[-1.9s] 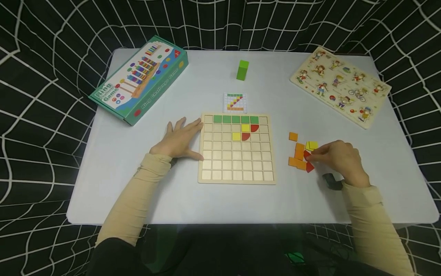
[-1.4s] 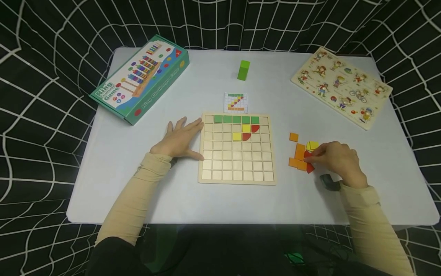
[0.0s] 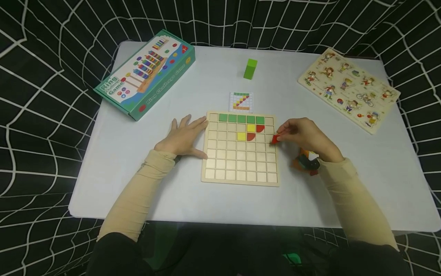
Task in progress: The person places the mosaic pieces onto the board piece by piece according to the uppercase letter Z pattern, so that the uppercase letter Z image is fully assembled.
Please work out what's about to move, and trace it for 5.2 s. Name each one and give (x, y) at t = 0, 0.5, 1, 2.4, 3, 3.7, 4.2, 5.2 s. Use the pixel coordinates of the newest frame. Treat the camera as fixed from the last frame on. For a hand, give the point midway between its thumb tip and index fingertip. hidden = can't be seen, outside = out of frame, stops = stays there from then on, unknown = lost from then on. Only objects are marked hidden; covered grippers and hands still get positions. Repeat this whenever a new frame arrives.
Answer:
red quarter-circle tile: (275, 140) (244, 140) (240, 145) stops
yellow square tile: (318, 148) (318, 148) (318, 148) (318, 147) (307, 142) (238, 140) (231, 145) (231, 143)
right hand: (282, 137) (251, 137) (247, 142) (327, 148) (316, 142) (245, 140) (238, 143) (293, 145)

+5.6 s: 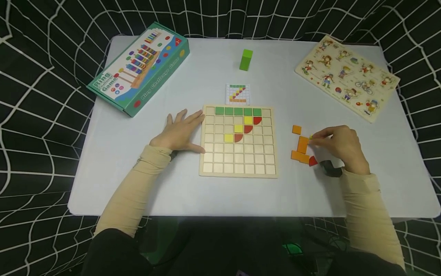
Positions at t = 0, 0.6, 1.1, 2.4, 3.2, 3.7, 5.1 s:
red quarter-circle tile: (313, 161) (312, 159) (313, 145) (227, 147) stops
yellow square tile: (313, 140) (313, 140) (313, 140) (313, 140) (313, 140) hidden (238, 140)
right hand: (317, 141) (319, 164) (319, 147) (233, 144) (268, 138) (311, 139) (245, 138)

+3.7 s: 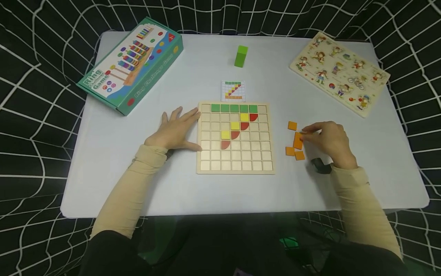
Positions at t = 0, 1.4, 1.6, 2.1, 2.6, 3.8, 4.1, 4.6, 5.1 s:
yellow square tile: hidden (234, 137) (221, 141) (215, 145) stops
orange square tile: (292, 126) (292, 126) (292, 126) (292, 126) (292, 126) (283, 123) (258, 128) (219, 149) (215, 154)
right hand: (306, 135) (242, 136) (227, 139) (220, 143) (248, 131) (290, 123) (265, 127) (225, 147) (218, 153)

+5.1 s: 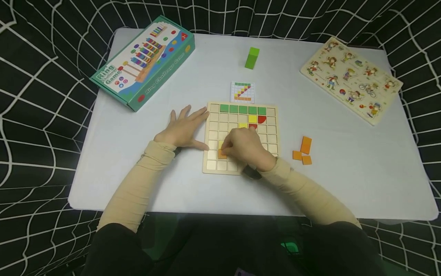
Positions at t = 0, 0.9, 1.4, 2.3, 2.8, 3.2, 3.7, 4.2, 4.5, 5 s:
orange square tile: (307, 141) (307, 141) (307, 141) (252, 143) (232, 154) stops
right hand: (226, 153) (285, 135) (313, 141) (261, 142) (239, 153) (237, 152) (236, 152) (284, 144) (310, 148) (313, 150)

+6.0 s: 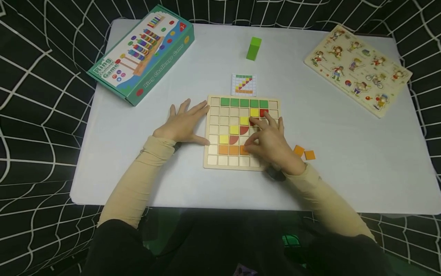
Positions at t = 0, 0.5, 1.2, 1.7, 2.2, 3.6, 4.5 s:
orange square tile: (298, 150) (299, 151) (299, 151) (276, 147) (254, 151) stops
orange square tile: (309, 155) (309, 155) (309, 155) (309, 155) (309, 155) (309, 155) (265, 151)
right hand: (251, 149) (267, 143) (304, 152) (284, 147) (260, 150) (318, 155) (275, 151)

